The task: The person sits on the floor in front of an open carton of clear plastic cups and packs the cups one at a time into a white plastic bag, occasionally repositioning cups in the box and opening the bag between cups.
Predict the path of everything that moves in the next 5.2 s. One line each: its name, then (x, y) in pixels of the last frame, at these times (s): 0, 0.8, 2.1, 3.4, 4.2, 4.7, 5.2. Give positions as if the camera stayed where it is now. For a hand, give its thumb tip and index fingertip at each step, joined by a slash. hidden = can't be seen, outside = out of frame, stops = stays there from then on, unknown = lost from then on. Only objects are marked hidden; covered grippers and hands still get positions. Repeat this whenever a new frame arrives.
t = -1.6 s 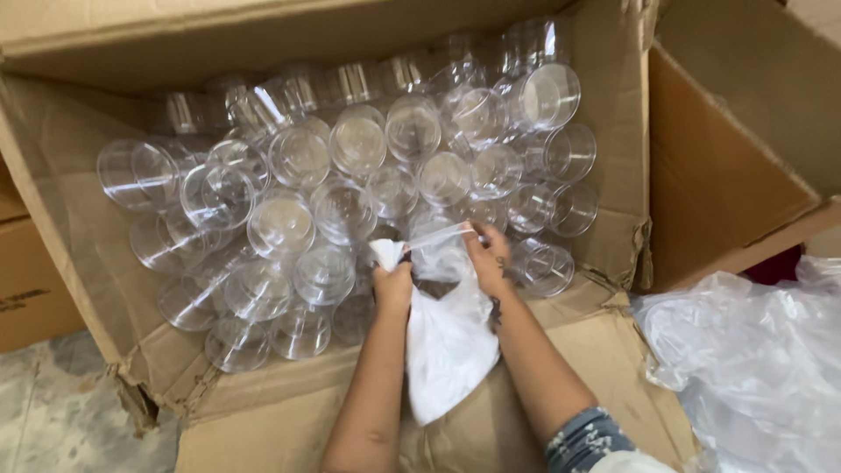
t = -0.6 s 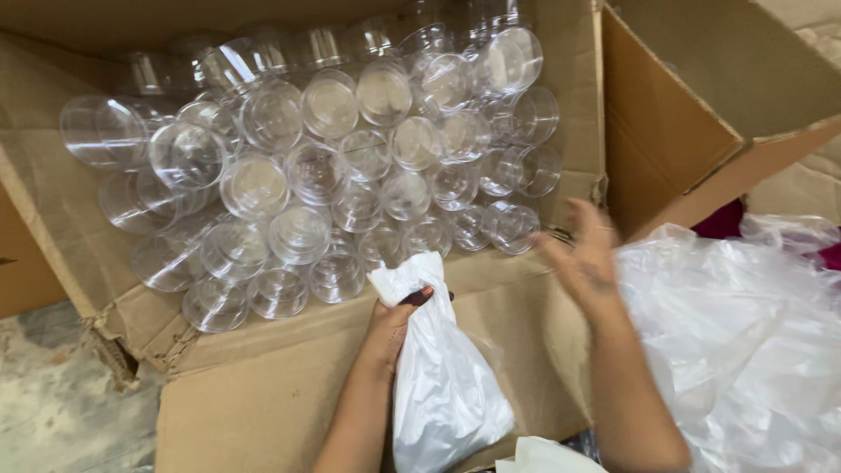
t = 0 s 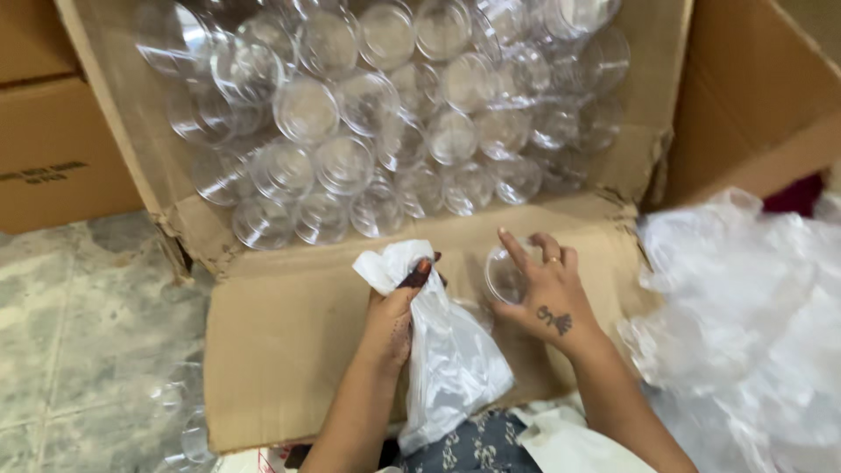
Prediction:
bunch of white plastic bags: (440, 348) (446, 388) (469, 384) (476, 376) (474, 359) (365, 291) (335, 271)
clear plastic cup: (513, 273) (521, 292) (521, 292) (527, 319) (623, 353) hidden hidden
translucent plastic bag: hidden (467, 316) (509, 363) (513, 294) (631, 338) (630, 326) (629, 313)
left hand: (428, 268)/(424, 250) (439, 312)/(427, 293) (475, 323)/(475, 315) (481, 306)/(490, 277) (472, 285)/(476, 265) (320, 223)/(311, 215) (296, 224)/(276, 216)
right hand: (496, 307)/(509, 230) (494, 350)/(502, 271) (578, 343)/(573, 310) (564, 328)/(555, 291) (700, 310)/(685, 305) (499, 187)/(521, 122) (415, 136)/(440, 105)

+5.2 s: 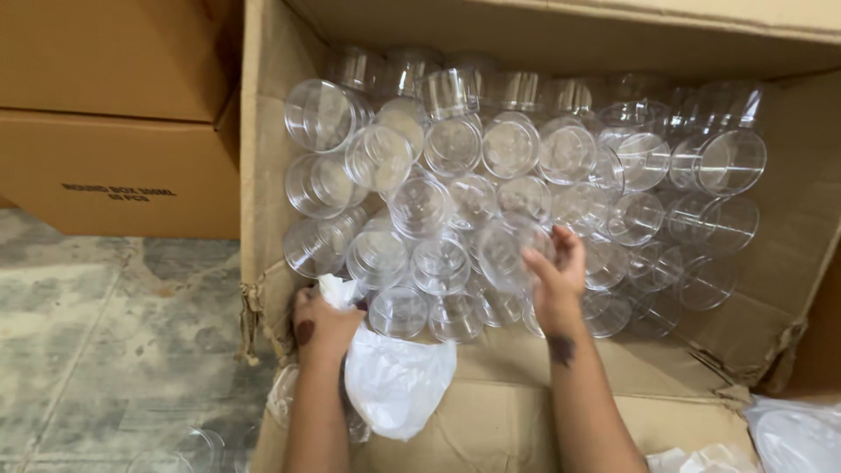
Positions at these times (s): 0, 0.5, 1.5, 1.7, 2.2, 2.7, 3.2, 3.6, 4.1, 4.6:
bunch of white plastic bags: (392, 368) (370, 371) (396, 435) (470, 463) outside outside outside outside outside outside
clear plastic cup: (513, 254) (454, 337) (520, 355) stops
clear plastic cup: hidden (341, 300) (396, 348) (500, 380) hidden hidden hidden hidden hidden hidden
clear plastic cup: hidden hidden hidden (601, 316) (646, 409) (646, 448) stops
left hand: (363, 305)/(343, 291) (353, 307)/(327, 293) (376, 358)/(355, 318) (476, 381)/(461, 339) (448, 396)/(440, 362) (515, 444)/(498, 412) (522, 463)/(500, 430) (509, 453)/(502, 414) (517, 459)/(501, 417) (530, 465)/(505, 426)
right hand: (522, 255)/(548, 225) (464, 361)/(470, 297) (551, 333)/(567, 281) (541, 348)/(551, 292) (616, 398)/(627, 378) outside/(557, 457) outside outside outside outside

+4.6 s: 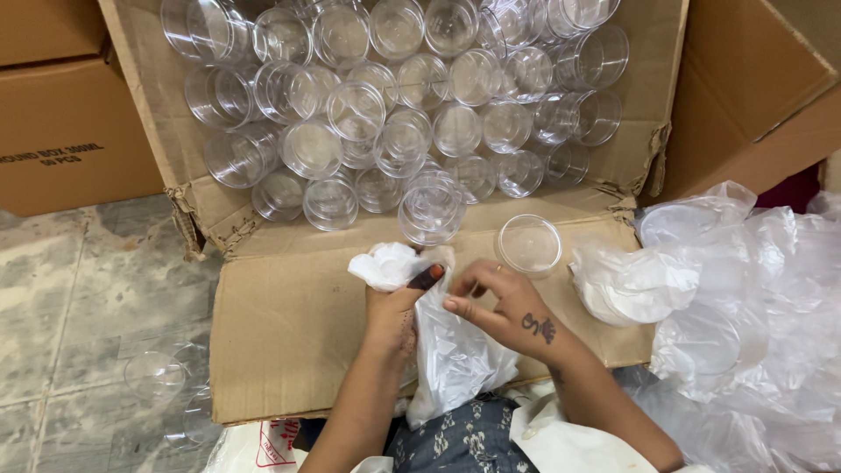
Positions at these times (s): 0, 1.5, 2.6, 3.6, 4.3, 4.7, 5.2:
bunch of white plastic bags: (449, 344) (448, 346) (425, 350) (441, 335) (445, 335) (449, 335) (434, 324)
translucent plastic bag: (453, 309) (451, 322) (454, 320) (803, 273) hidden hidden hidden
translucent plastic bag: hidden hidden hidden hidden (450, 284) (446, 289) (436, 269)
left hand: (435, 275)/(415, 253) (418, 283)/(430, 265) (406, 254)/(415, 240) (442, 263)/(430, 237) (424, 261)/(410, 245) (426, 257)/(422, 243) (381, 237)/(397, 242)
right hand: (451, 306)/(460, 294) (467, 270)/(466, 279) (462, 242)/(455, 234) (829, 258)/outside (456, 271)/(454, 259) (463, 244)/(462, 254) (504, 221)/(496, 233)

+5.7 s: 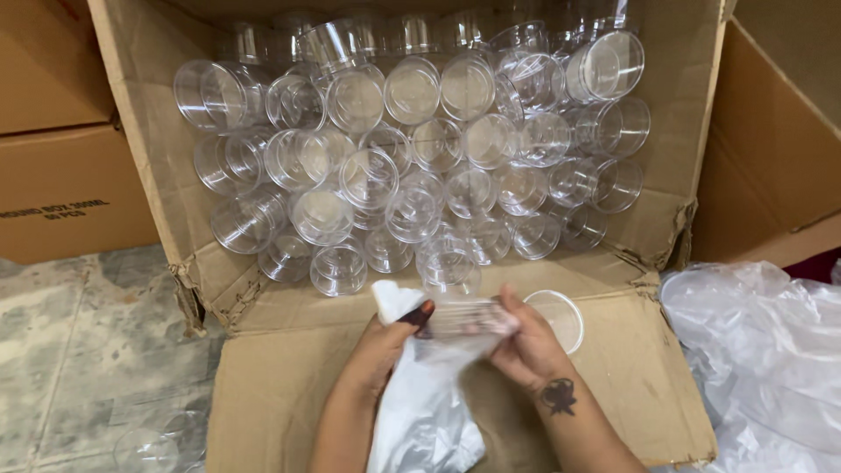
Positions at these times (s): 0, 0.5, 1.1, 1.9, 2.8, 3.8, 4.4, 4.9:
bunch of white plastic bags: (420, 401) (437, 363) (440, 392) (410, 348) (407, 348) (394, 344) (401, 329) (403, 323)
clear plastic cup: (449, 267) (451, 273) (600, 383) hidden hidden hidden hidden hidden
clear plastic cup: (549, 323) (549, 323) (549, 323) (551, 276) (580, 229) hidden hidden hidden
translucent plastic bag: (460, 328) (446, 290) (618, 348) hidden hidden hidden hidden hidden
left hand: (418, 314)/(424, 304) (418, 270)/(414, 275) (428, 308)/(427, 290) (372, 288)/(366, 261) (369, 287)/(357, 265) (354, 272)/(339, 264) (376, 271)/(342, 261) (370, 272)/(342, 260)
right hand: (508, 289)/(506, 320) (475, 249)/(472, 253) (690, 290)/(674, 312) (527, 304)/(540, 251) (552, 238)/(610, 212) (396, 237)/(429, 168) (436, 285)/(455, 229) (393, 290)/(384, 232)

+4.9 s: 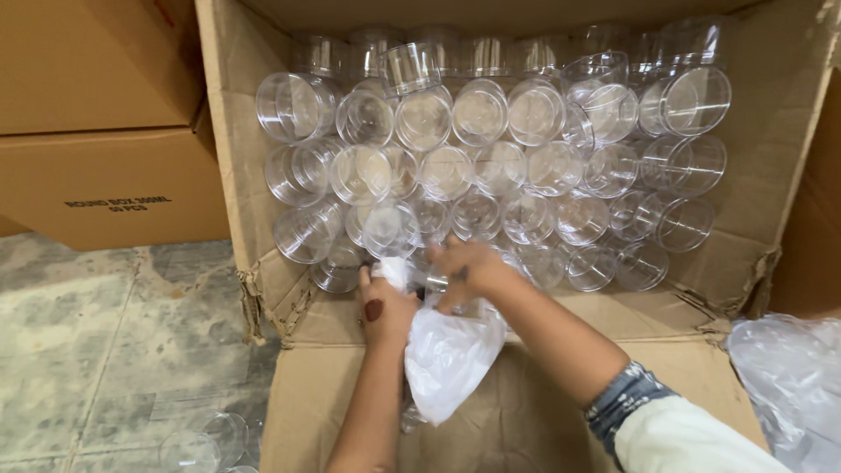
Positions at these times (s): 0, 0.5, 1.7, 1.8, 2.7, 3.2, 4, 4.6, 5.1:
bunch of white plastic bags: (447, 348) (437, 344) (428, 343) (425, 342) (409, 383) outside outside outside outside
clear plastic cup: hidden hidden (527, 295) (520, 295) (529, 294) (545, 305) stops
left hand: (416, 293)/(389, 278) (409, 290)/(395, 281) (400, 276)/(363, 254) (411, 290)/(379, 268) (413, 305)/(396, 285) (454, 441)/(450, 430) outside outside outside
right hand: (443, 315)/(434, 253) (436, 273)/(452, 244) (524, 316)/(539, 257) (520, 317)/(534, 257) (521, 317)/(535, 253) (599, 370)/(624, 317) outside outside outside

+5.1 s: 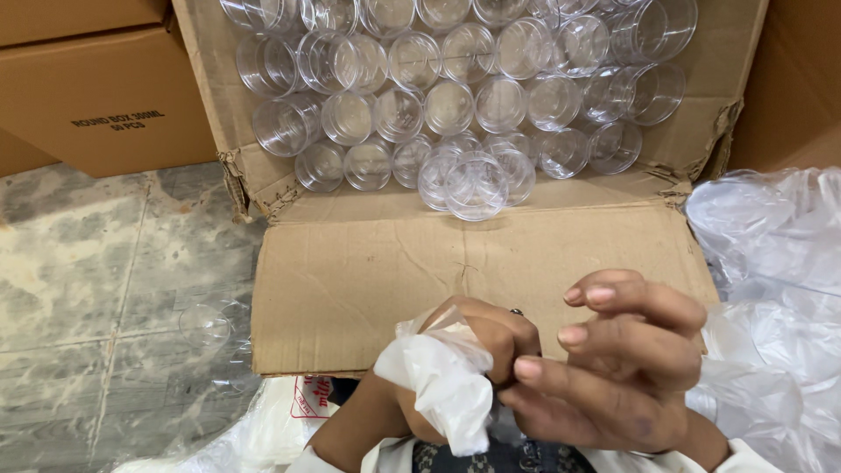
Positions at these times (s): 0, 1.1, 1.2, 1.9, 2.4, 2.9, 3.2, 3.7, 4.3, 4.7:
bunch of white plastic bags: (442, 384) (450, 400) (453, 400) (461, 423) (464, 420) (450, 428) (458, 419) (451, 420) (385, 369) (419, 289)
left hand: (501, 429)/(476, 383) (505, 401)/(481, 372) (503, 404)/(481, 374) (496, 427)/(476, 390) (502, 427)/(487, 394) (485, 434)/(468, 400) (504, 416)/(480, 386) (495, 413)/(469, 383) (444, 393)/(473, 374) (467, 287)/(446, 259)
right hand: (497, 398)/(521, 370) (509, 397)/(519, 365) (512, 402)/(519, 366) (514, 417)/(519, 376) (518, 415)/(531, 382) (527, 411)/(519, 383) (514, 374)/(524, 350) (496, 366)/(510, 338) (551, 385)/(568, 353) (510, 277)/(513, 260)

